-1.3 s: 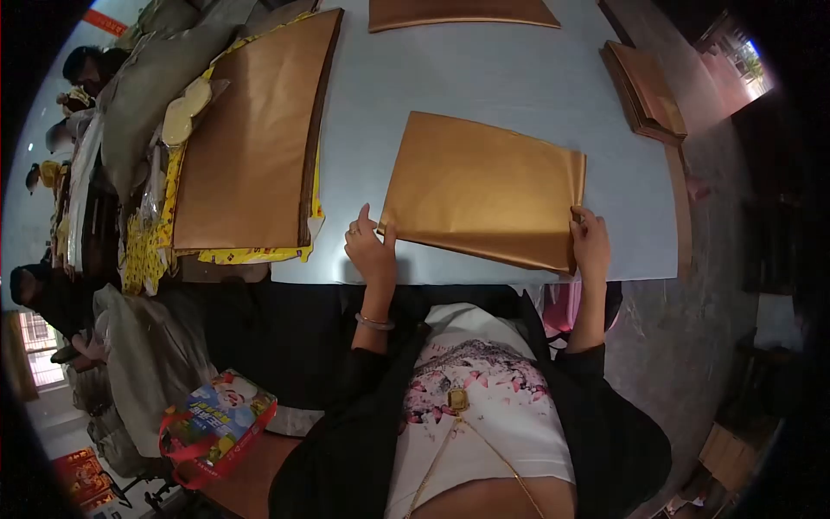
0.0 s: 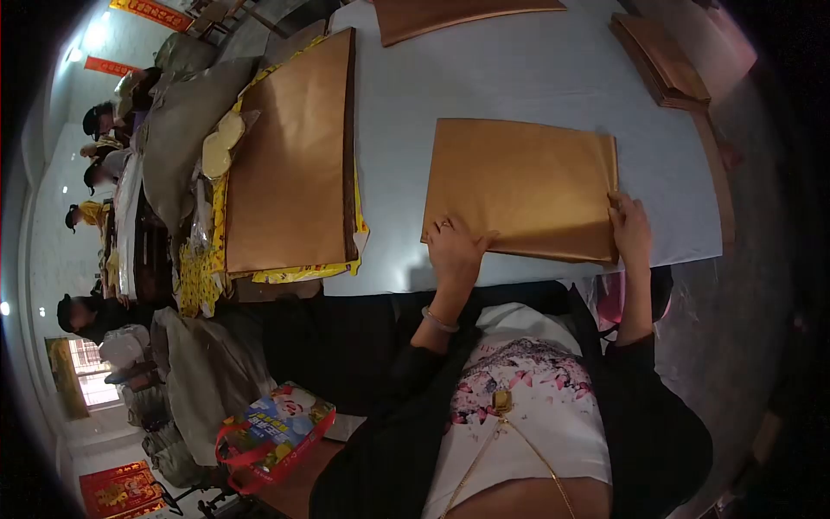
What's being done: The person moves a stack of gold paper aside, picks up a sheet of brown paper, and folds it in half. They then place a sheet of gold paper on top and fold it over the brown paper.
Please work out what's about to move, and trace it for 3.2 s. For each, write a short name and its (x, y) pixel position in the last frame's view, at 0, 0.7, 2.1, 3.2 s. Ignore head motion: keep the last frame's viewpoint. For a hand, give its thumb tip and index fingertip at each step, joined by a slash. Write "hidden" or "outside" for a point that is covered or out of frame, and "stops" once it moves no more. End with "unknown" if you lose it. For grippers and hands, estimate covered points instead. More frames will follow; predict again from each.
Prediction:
left hand: (493, 236)/(454, 224) (500, 236)/(452, 213) (496, 238)/(450, 215) (499, 232)/(494, 207)
right hand: (614, 209)/(615, 193) (613, 197)/(619, 193) (616, 180)/(613, 152) (615, 200)/(614, 146)

